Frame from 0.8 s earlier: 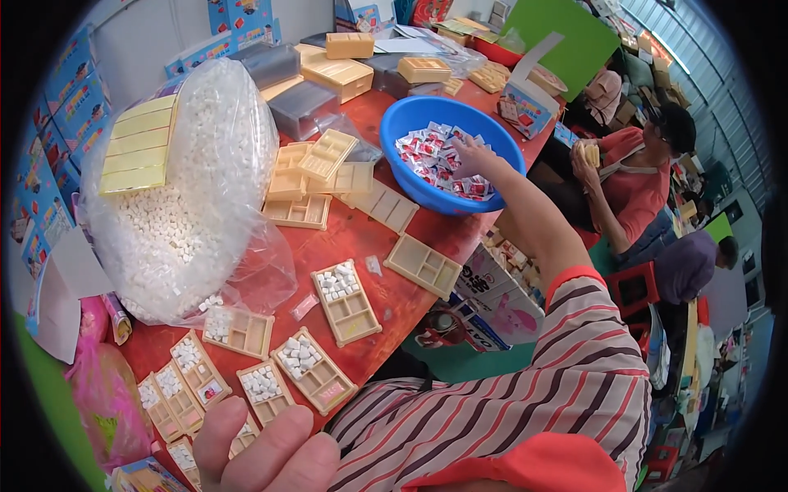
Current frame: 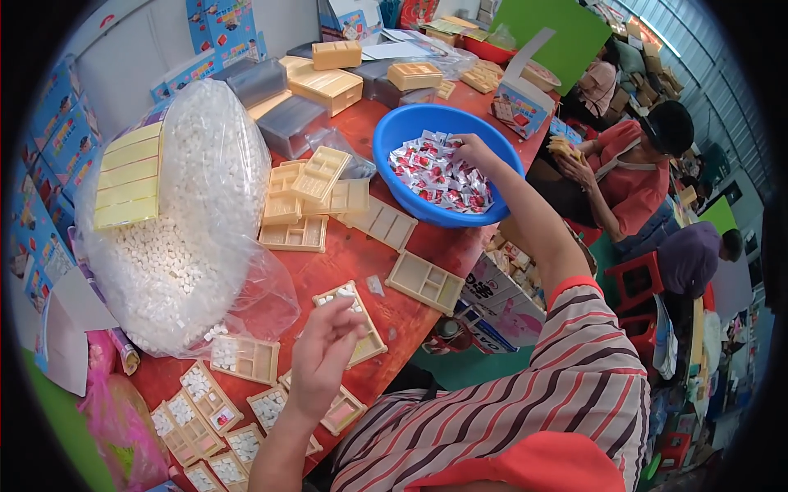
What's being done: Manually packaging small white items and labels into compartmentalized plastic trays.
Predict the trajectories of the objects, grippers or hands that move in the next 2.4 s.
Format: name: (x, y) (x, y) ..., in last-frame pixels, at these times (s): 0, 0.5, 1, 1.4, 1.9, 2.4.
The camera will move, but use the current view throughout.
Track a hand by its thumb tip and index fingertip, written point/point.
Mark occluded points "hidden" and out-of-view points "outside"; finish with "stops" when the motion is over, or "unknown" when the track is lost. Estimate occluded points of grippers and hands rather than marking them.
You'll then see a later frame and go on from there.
bunch of small red-and-white sachets: (454, 149) (334, 262) (276, 336) (275, 377) (263, 442) (268, 428)
left hand: (350, 337)/(346, 298) (315, 241)/(330, 228) (263, 319)/(257, 302) (259, 371)/(249, 356) (242, 430)/(237, 418) (249, 427)/(242, 415)
right hand: (451, 158)/(443, 147) (344, 258)/(328, 238) (276, 322)/(265, 311) (263, 343)/(242, 332) (257, 429)/(225, 426) (255, 413)/(244, 402)

